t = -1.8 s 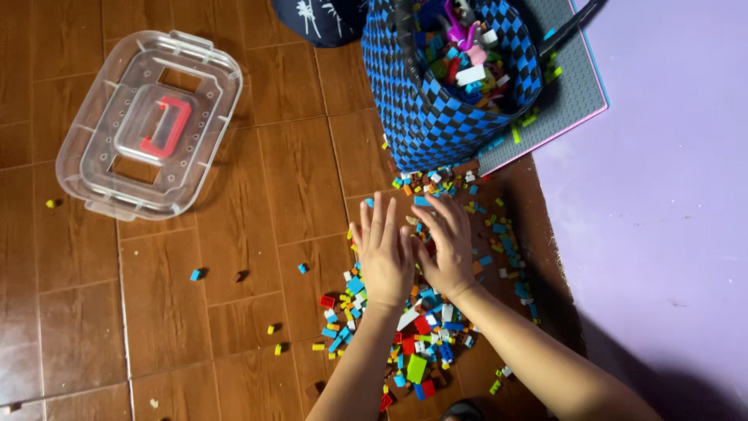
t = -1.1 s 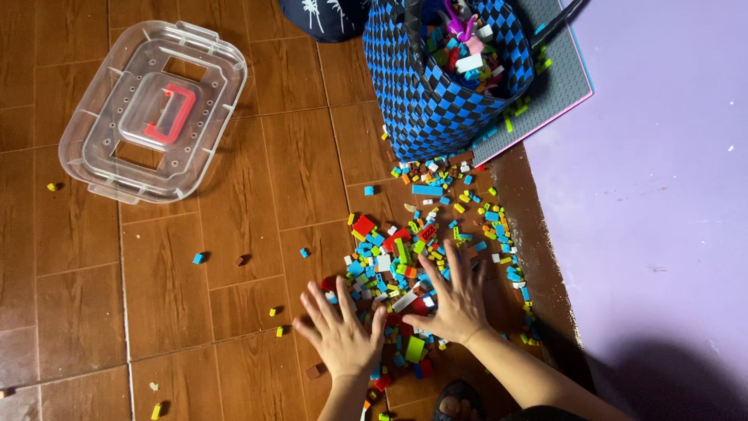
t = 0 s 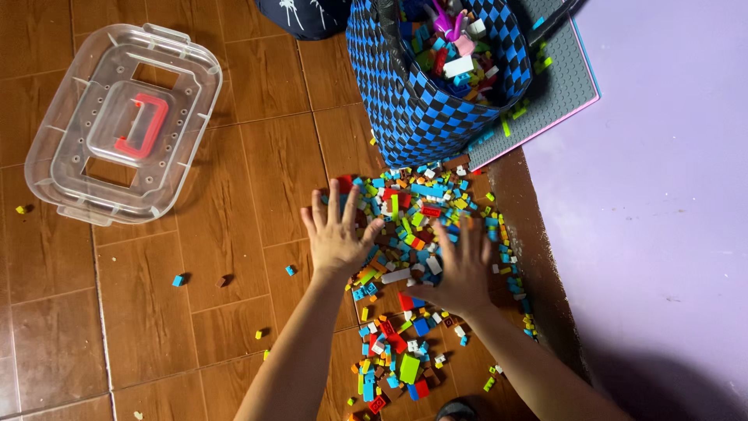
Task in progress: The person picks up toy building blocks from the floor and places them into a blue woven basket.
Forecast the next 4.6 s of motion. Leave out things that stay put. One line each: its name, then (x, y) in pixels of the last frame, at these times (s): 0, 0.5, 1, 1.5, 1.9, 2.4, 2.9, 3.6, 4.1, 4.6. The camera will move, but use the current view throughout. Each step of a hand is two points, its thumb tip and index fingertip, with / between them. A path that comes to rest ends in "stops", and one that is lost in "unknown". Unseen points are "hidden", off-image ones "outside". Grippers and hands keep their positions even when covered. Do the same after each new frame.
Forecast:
pile of colorful toy blocks: (403, 234) (400, 249) (425, 348) (425, 348) (425, 348) (425, 348) (425, 348) (425, 348) (425, 348) (415, 276)
handful of colorful toy blocks: hidden hidden (404, 251) (404, 249) (406, 256) (404, 252) (460, 170) outside hidden hidden
left hand: (381, 219)/(352, 183) (387, 227)/(366, 202) (403, 246)/(382, 219) (407, 245)/(383, 226) (411, 239)/(388, 237) (377, 221)/(391, 232) (427, 111)/(437, 124) outside (388, 151)/(387, 123) (422, 232)/(385, 163)
right hand: (408, 291)/(440, 220) (386, 287)/(401, 216) (401, 275)/(402, 224) (390, 284)/(393, 232) (390, 286)/(398, 248) (402, 263)/(399, 247) (459, 167)/(461, 156) outside (481, 162)/(480, 163) (413, 194)/(461, 155)

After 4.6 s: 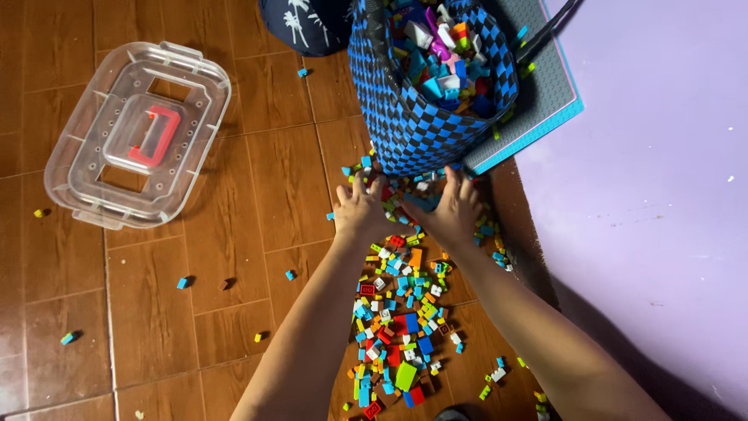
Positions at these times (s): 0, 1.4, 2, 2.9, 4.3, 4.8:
pile of colorful toy blocks: (403, 281) (390, 321) (390, 332) (424, 309) stops
handful of colorful toy blocks: (403, 199) (386, 248) (382, 256) (375, 268) (459, 24) hidden
left hand: (411, 240)/(377, 175) (404, 288)/(360, 218) (399, 292)/(364, 232) (376, 281)/(360, 253) (479, 19)/(452, 13) outside
right hand: (405, 205)/(450, 168) (387, 265)/(406, 214) (381, 270)/(391, 223) (381, 283)/(372, 244) (493, 1)/(475, 19) (518, 17)/(487, 20)

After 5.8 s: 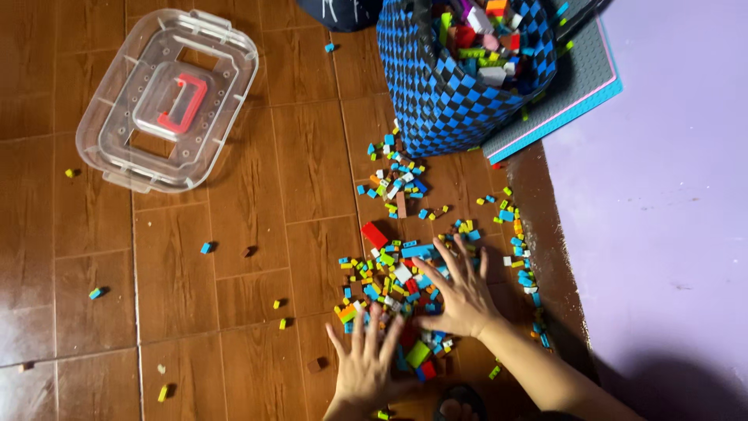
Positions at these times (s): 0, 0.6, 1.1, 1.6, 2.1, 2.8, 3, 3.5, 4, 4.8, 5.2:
pile of colorful toy blocks: (400, 292) (400, 258) (395, 236) (396, 223) (396, 223) (396, 223) (396, 223) (396, 223) (396, 223) (391, 267) (413, 258)
handful of colorful toy blocks: hidden (400, 273) (398, 270) (397, 274) (396, 270) (494, 75) outside outside hidden hidden hidden
left hand: (417, 386)/(396, 316) (417, 315)/(384, 252) (414, 304)/(389, 255) (415, 303)/(386, 257) (400, 283)/(386, 256) (498, 69)/(497, 75) outside outside outside (362, 248)/(320, 213) (408, 295)/(368, 214)
right hand: (411, 327)/(414, 261) (408, 286)/(403, 240) (406, 282)/(393, 241) (418, 272)/(393, 245) (406, 253)/(401, 247) (532, 53)/(522, 75) outside outside (527, 55)/(521, 58) (366, 251)/(364, 203) (436, 214)/(464, 178)

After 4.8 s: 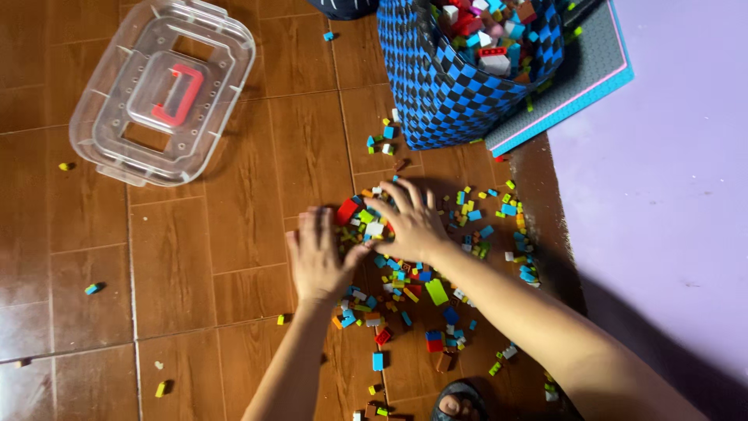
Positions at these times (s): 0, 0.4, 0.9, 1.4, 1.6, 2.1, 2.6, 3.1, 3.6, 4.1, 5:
pile of colorful toy blocks: (397, 269) (421, 261) (422, 290) (436, 310) (436, 310) (436, 310) (436, 310) (436, 310) (436, 310) (440, 289) (417, 282)
handful of colorful toy blocks: hidden hidden (412, 234) (408, 244) (410, 245) (420, 233) outside outside hidden hidden hidden
left hand: (367, 247)/(323, 210) (414, 296)/(373, 212) (427, 282)/(391, 222) (419, 275)/(389, 238) (418, 273)/(389, 240) (420, 266)/(392, 247) (411, 259)/(399, 259) (407, 254)/(395, 255) (405, 248)/(395, 233) (400, 243)/(397, 240) (434, 324)/(406, 265)
right hand: (370, 250)/(369, 200) (443, 212)/(473, 174) (407, 246)/(407, 212) (401, 248)/(397, 224) (401, 250)/(400, 235) (407, 229)/(414, 228) outside outside (538, 5)/outside (480, 252)/(503, 222) (435, 255)/(450, 218)

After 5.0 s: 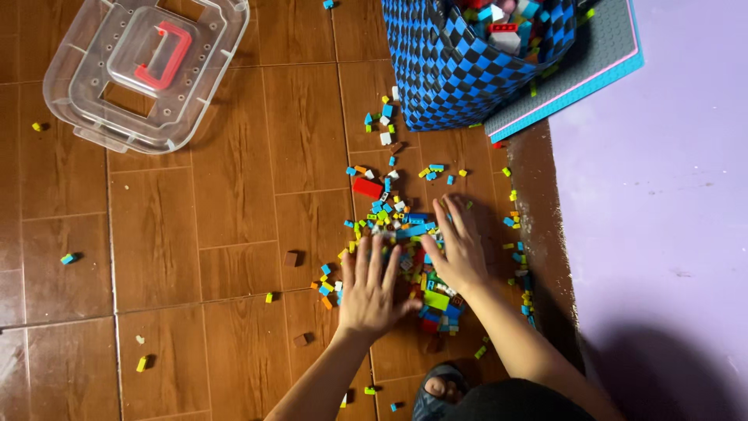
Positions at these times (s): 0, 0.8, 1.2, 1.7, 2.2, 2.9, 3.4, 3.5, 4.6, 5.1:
pile of colorful toy blocks: (413, 260) (431, 255) (458, 228) (446, 202) (443, 239) (432, 267) stops
handful of colorful toy blocks: hidden hidden hidden (425, 212) (429, 218) (411, 229) outside outside outside hidden
left hand: (424, 306)/(397, 246) (381, 268)/(341, 222) (441, 250)/(405, 199) (412, 195)/(389, 160) (422, 219)/(407, 197) (396, 209)/(408, 204) outside outside outside (365, 156)/(352, 134)
right hand: (427, 236)/(443, 198) (470, 342)/(516, 320) (455, 254)/(488, 222) (432, 230)/(454, 191) (420, 226)/(436, 191) (419, 211)/(409, 209) outside outside outside (433, 167)/(442, 146)

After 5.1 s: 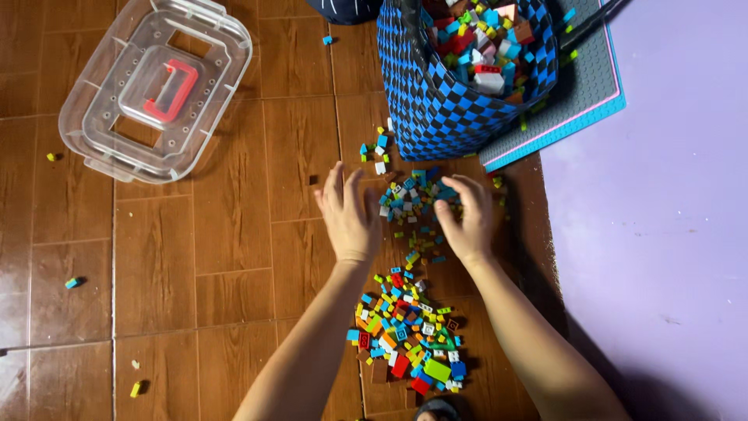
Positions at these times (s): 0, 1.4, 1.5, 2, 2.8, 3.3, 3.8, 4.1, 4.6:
pile of colorful toy blocks: (407, 330) (396, 337) (400, 335) (416, 279) (383, 187) stops
handful of colorful toy blocks: hidden hidden hidden (409, 281) (401, 238) (404, 244) (448, 199) (514, 28) outside
left hand: (371, 187)/(359, 166) outside/(438, 373) (425, 406)/(439, 363) (396, 268)/(375, 233) (389, 231)/(385, 215) (387, 228)/(403, 219) (425, 162)/(453, 152) outside/(507, 0) outside
right hand: (437, 199)/(447, 179) (446, 296)/(459, 250) (452, 310)/(478, 271) (416, 291)/(465, 264) (403, 233)/(413, 218) (418, 223)/(413, 214) (484, 167)/(474, 151) outside outside

